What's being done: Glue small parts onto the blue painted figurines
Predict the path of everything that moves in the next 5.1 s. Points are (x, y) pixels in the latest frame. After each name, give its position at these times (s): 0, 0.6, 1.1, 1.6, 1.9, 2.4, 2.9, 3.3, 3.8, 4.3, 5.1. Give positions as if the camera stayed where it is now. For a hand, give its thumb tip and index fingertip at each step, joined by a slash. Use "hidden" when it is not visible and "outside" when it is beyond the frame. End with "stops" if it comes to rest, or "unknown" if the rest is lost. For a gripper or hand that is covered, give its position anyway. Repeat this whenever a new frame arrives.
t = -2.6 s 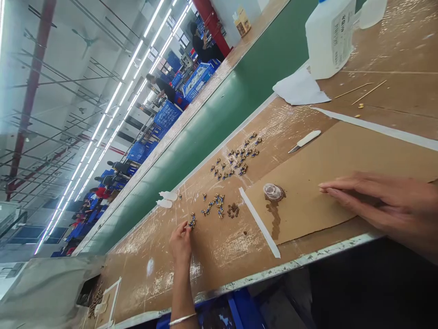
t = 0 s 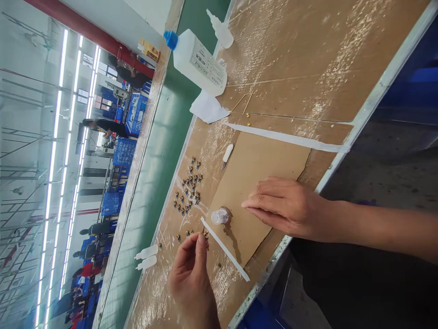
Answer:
small blue and gold figurine: (203, 234) (214, 214) (215, 214) (204, 263) (215, 274) stops
left hand: (203, 239)/(198, 235) (213, 217)/(210, 218) (214, 217)/(212, 216) (202, 268)/(196, 268) (215, 278)/(213, 279) (216, 278)/(215, 275) (215, 277)/(214, 272) stops
right hand: (253, 210)/(246, 209) (253, 209)/(246, 207) (254, 208)/(248, 207) (257, 209)/(246, 209) (257, 215)/(244, 218) (255, 217)/(244, 221) (256, 216)/(246, 217) (256, 215)/(247, 213) stops

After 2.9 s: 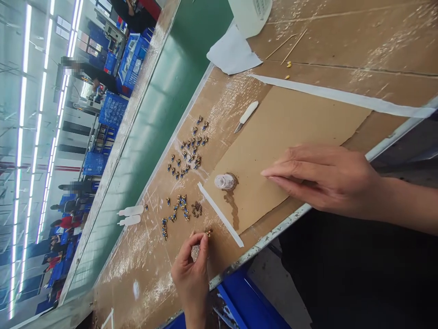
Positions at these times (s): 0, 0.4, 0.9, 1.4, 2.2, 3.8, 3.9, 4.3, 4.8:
small blue and gold figurine: (208, 233) (208, 233) (208, 233) (208, 232) (206, 232) hidden (204, 255) (171, 150) hidden
small brown round base: (211, 231) (211, 231) (211, 231) (211, 231) (208, 231) hidden (208, 247) hidden hidden
right hand: (278, 179)/(267, 177) (277, 178)/(268, 174) (277, 177)/(268, 173) (278, 177)/(268, 174) (282, 175)/(271, 173) (283, 264)/(262, 251) (284, 222)/(265, 216) (283, 161)/(270, 162) (286, 164)/(274, 161)

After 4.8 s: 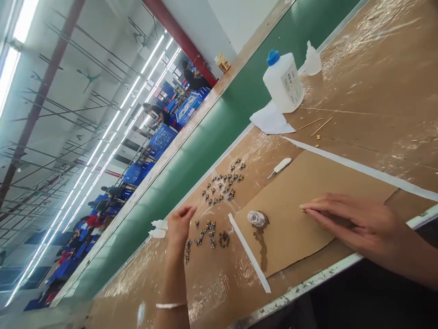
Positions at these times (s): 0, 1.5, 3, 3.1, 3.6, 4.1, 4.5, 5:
small blue and gold figurine: hidden (183, 266) (185, 258) (184, 258) (182, 268) (214, 262) (238, 240) (263, 210)
left hand: (196, 205)/(195, 208) (228, 272)/(232, 272) (187, 261)/(185, 259) (188, 257)/(186, 257) (187, 265)/(184, 264) (207, 267)/(203, 261) (227, 246)/(218, 239) (251, 219)/(241, 214)

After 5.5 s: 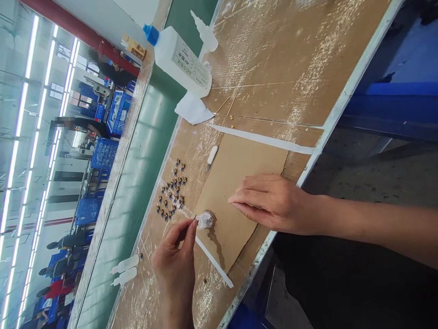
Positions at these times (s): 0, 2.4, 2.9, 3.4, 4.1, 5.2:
small blue and gold figurine: (196, 218) hidden hidden (199, 289) stops

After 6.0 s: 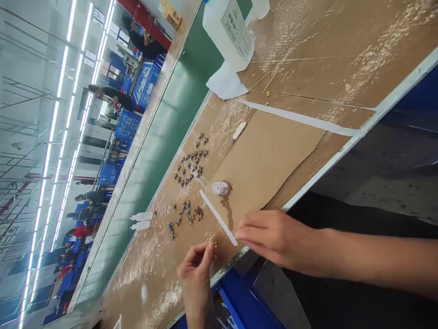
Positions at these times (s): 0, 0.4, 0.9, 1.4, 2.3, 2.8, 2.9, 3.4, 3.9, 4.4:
small blue and gold figurine: (214, 244) (214, 246) (214, 246) (215, 246) (200, 260) (195, 258) (195, 257) (197, 264) (200, 273) (202, 277)
left hand: (213, 244)/(213, 248) (213, 250)/(212, 251) (213, 250)/(212, 251) (212, 251)/(212, 251) (189, 272)/(193, 266) (123, 299)/(131, 316) (160, 284)/(169, 291) (195, 269)/(194, 265) (199, 277)/(197, 273) (200, 285)/(201, 273)
right hand: (244, 235)/(241, 238) (221, 244)/(224, 248) (220, 245)/(222, 250) (219, 244)/(220, 251) (220, 242)/(226, 250) (217, 238)/(223, 247) (218, 238)/(224, 247) (217, 240)/(215, 241) (214, 235)/(213, 237) (218, 242)/(219, 242)

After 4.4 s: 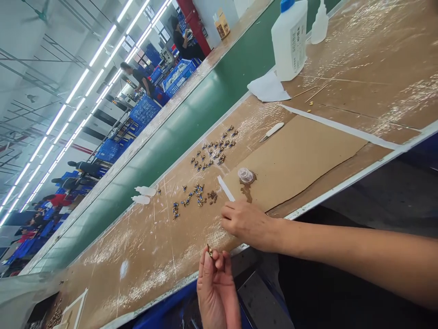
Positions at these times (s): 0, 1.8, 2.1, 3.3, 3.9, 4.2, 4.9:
small blue and gold figurine: (210, 251) (237, 244) (251, 257) (299, 285) (256, 257) (262, 262) (264, 265)
white-handled craft knife: (273, 131) (272, 132) (281, 154) (309, 274) (266, 264) (270, 267) (272, 269)
left hand: (209, 257)/(207, 249) (240, 247)/(233, 242) (248, 254)/(247, 251) (295, 280)/(291, 277) (260, 264)/(248, 252) (264, 269)/(254, 261) (268, 272)/(258, 268)
right hand: (229, 225)/(230, 226) (268, 121)/(279, 133) (291, 154)/(273, 154) (324, 293)/(322, 290) (280, 264)/(296, 273) (289, 268)/(309, 272) (292, 269)/(316, 273)

